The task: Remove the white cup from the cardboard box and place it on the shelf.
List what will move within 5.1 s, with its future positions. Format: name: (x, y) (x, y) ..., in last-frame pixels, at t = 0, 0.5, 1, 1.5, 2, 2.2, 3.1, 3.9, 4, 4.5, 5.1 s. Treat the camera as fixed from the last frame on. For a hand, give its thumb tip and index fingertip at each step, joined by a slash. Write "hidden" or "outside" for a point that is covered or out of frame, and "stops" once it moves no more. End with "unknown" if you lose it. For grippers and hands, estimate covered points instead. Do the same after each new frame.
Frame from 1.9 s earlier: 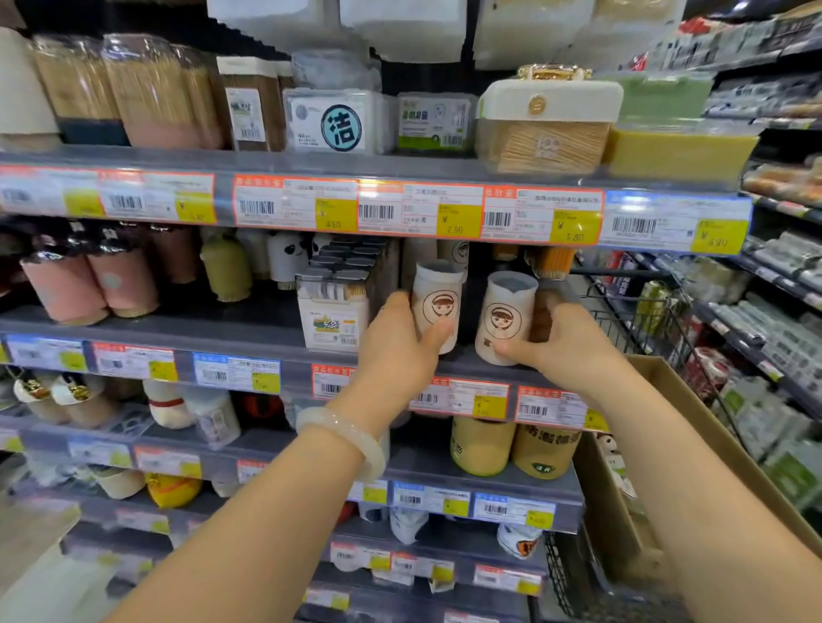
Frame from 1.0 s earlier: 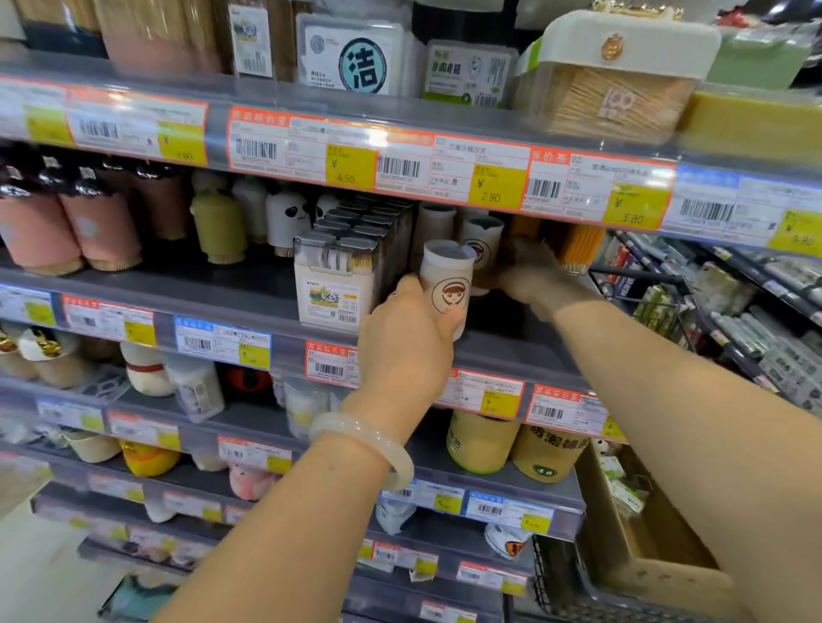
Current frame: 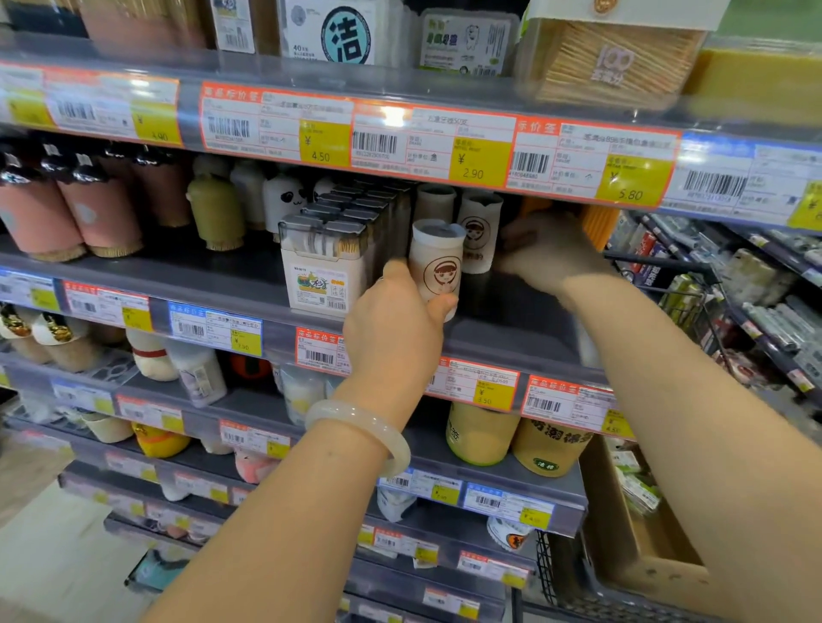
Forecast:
white cup with cartoon face: (437, 263) (432, 257) (428, 240) stops
left hand: (448, 283)/(406, 273) (428, 280)/(408, 269) (417, 307)/(416, 333) (454, 320)/(421, 341) (459, 323)/(422, 345) (454, 328)/(431, 331) outside/(708, 616) (716, 520)/(694, 504) (704, 505)/(681, 489) (646, 510)/(629, 496) (623, 512)/(606, 501)
right hand: (490, 267)/(497, 242) (422, 292)/(433, 260) (415, 249)/(434, 232) (413, 248)/(444, 232) (437, 259)/(455, 263) (497, 300)/(509, 279) outside (780, 542)/(774, 519) (758, 518)/(753, 499) (667, 514)/(661, 501) (613, 525)/(611, 508)

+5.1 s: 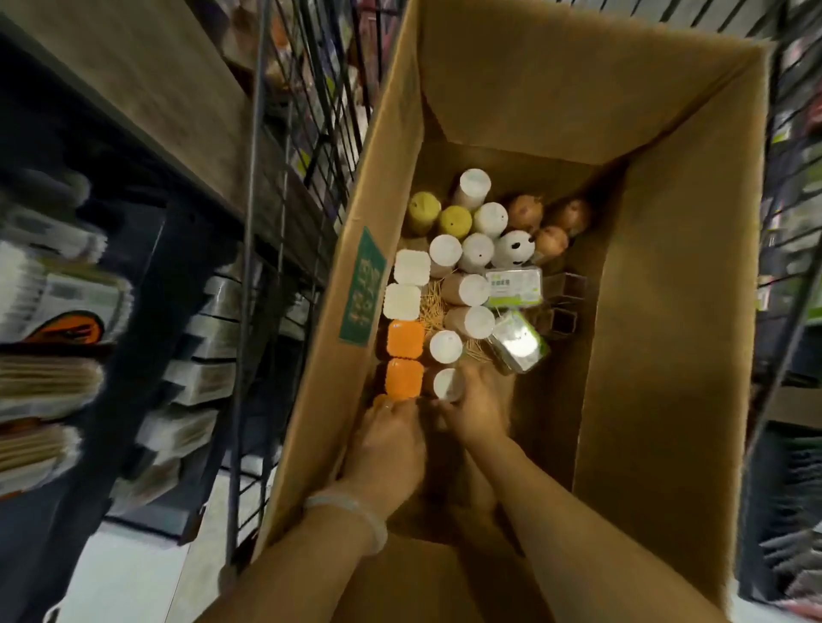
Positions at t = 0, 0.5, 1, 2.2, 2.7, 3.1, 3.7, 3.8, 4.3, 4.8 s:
white cup with cartoon woman: (447, 385) (444, 398) (404, 386) outside hidden hidden hidden hidden hidden hidden
white cup with cartoon man: (444, 347) (444, 347) (444, 348) outside hidden hidden hidden hidden hidden hidden
left hand: (420, 420)/(416, 387) (460, 429)/(437, 367) (436, 403)/(397, 371) outside unknown
right hand: (436, 401)/(455, 367) (429, 417)/(435, 393) (416, 366)/(447, 341) outside/(383, 499) unknown

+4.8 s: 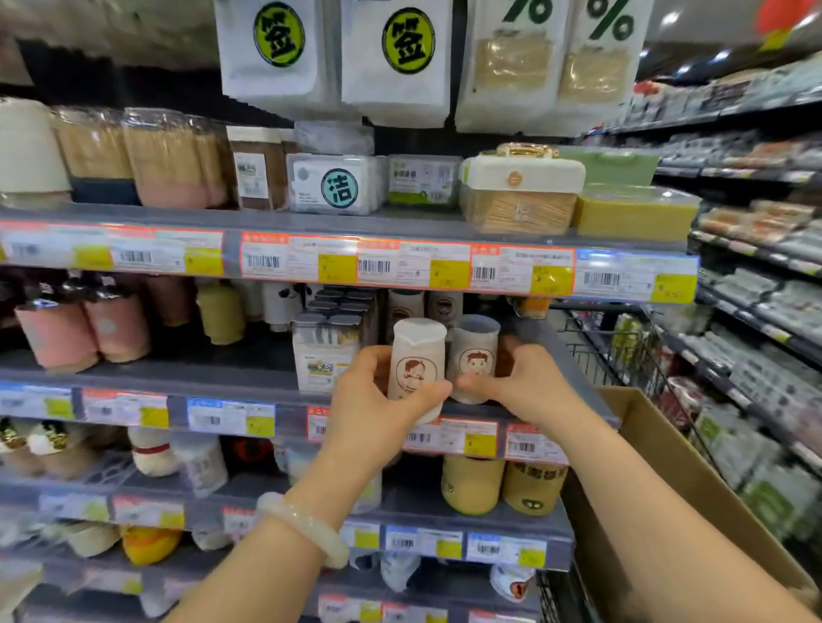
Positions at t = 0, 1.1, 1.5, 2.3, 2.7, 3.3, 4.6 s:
white cup with cartoon woman: (416, 367) (415, 354) (429, 346) (403, 336) (404, 337) (404, 337) hidden
white cup with cartoon man: (473, 358) (449, 317) (449, 317) (449, 317) (449, 317) (449, 317) hidden
left hand: (447, 382)/(409, 348) (441, 366)/(409, 345) (444, 372)/(415, 361) (392, 371)/(396, 378) (441, 417)/(410, 397) outside/(563, 588) (684, 550)/(659, 529)
right hand: (453, 380)/(470, 345) (456, 333)/(452, 325) (421, 360)/(432, 335) (401, 346)/(412, 336) (418, 351)/(430, 334) (583, 564)/(574, 535) (710, 547)/(698, 530)

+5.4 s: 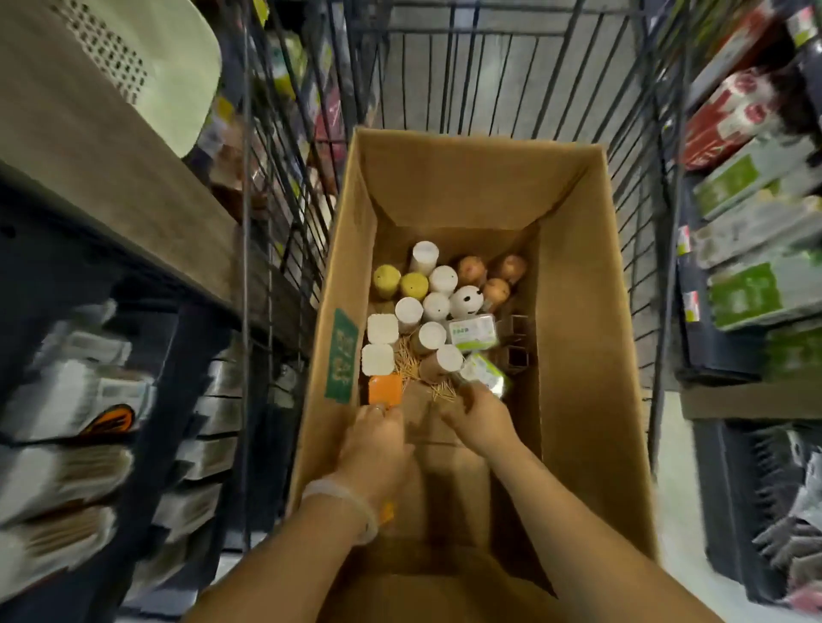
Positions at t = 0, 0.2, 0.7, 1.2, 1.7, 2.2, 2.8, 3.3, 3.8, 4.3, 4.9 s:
white cup with cartoon woman: (442, 364) (443, 362) (436, 377) (402, 388) (393, 380) (395, 380) (404, 384) outside hidden hidden hidden
white cup with cartoon man: (428, 338) (428, 338) (428, 338) (428, 338) (428, 338) (422, 341) (468, 365) hidden hidden hidden hidden
left hand: (415, 433)/(405, 407) (408, 396)/(401, 381) (430, 405)/(400, 370) (428, 399)/(389, 377) (421, 387)/(380, 374) (422, 392)/(385, 375) (442, 403)/(404, 377) outside unknown
right hand: (442, 408)/(458, 390) (427, 383)/(457, 360) (429, 379)/(446, 365) (431, 358)/(450, 338) (427, 347)/(438, 341) (401, 350)/(426, 339) (469, 366)/(455, 339) unknown

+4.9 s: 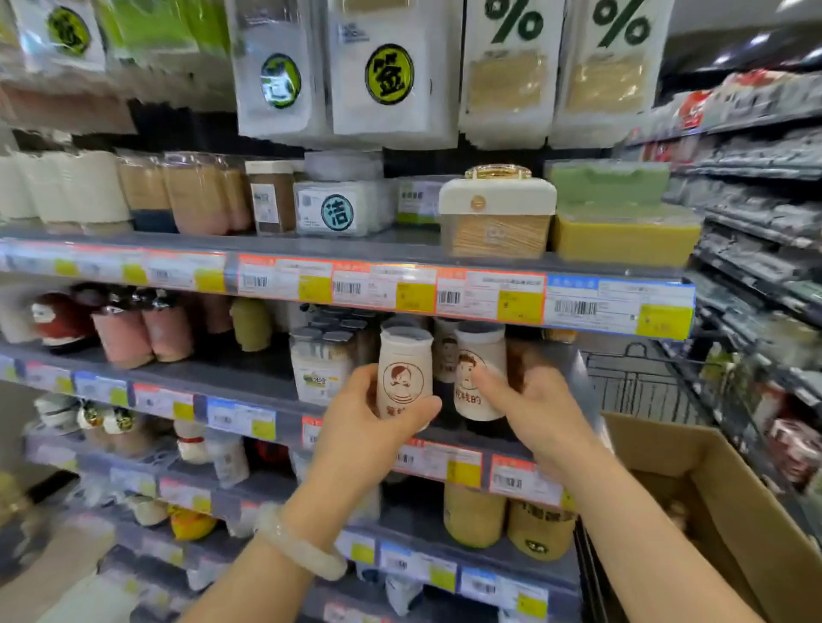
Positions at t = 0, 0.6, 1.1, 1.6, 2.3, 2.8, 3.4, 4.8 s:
white cup with cartoon woman: (405, 376) (393, 368) (403, 362) (390, 369) (382, 369) (381, 376) stops
white cup with cartoon man: (480, 370) (450, 368) (448, 360) (438, 364) stops
left hand: (437, 397)/(408, 369) (417, 398)/(390, 370) (429, 385)/(382, 359) (403, 385)/(373, 375) (392, 386)/(363, 383) (408, 454)/(406, 442) outside/(545, 620) (711, 599)/(699, 571)
right hand: (468, 364)/(482, 338) (437, 384)/(464, 357) (424, 388)/(465, 349) (427, 386)/(442, 368) (436, 386)/(453, 370) (441, 432)/(443, 416) outside (754, 609)/(730, 571)

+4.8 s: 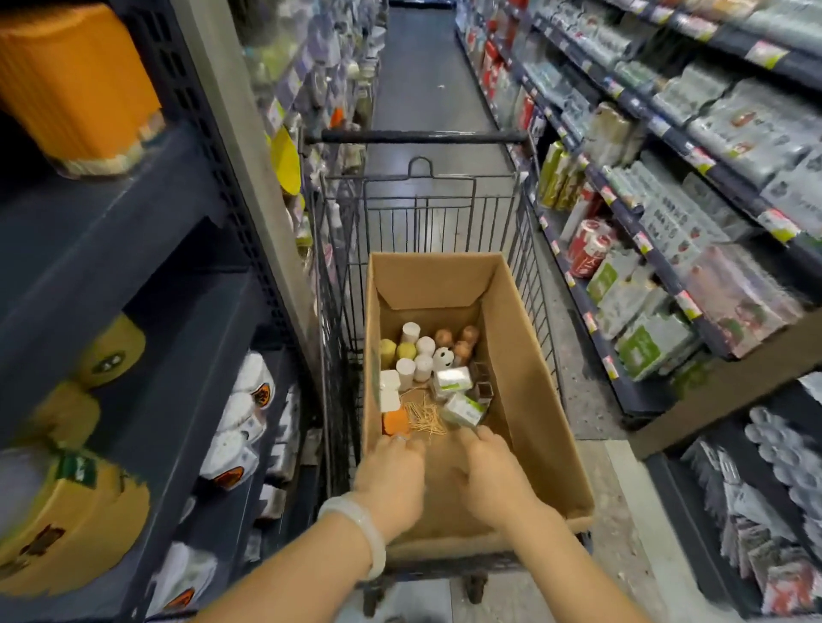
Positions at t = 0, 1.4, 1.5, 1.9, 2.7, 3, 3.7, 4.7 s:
white cup with cartoon man: (405, 372) (405, 372) (407, 373) (411, 367) (424, 356) (428, 364) outside hidden
white cup with cartoon face: (410, 334) (410, 334) (410, 334) (418, 326) (449, 332) (454, 342) (366, 611) hidden
left hand: (415, 472)/(417, 438) (416, 377)/(388, 358) (415, 377)/(390, 362) (419, 368)/(401, 364) (440, 349)/(426, 347) (445, 361)/(430, 354) outside/(290, 620) unknown
right hand: (458, 464)/(450, 426) (413, 337)/(423, 327) (408, 336)/(421, 328) (411, 327)/(423, 322) (439, 326)/(438, 323) (455, 349)/(439, 332) outside/(332, 504) unknown

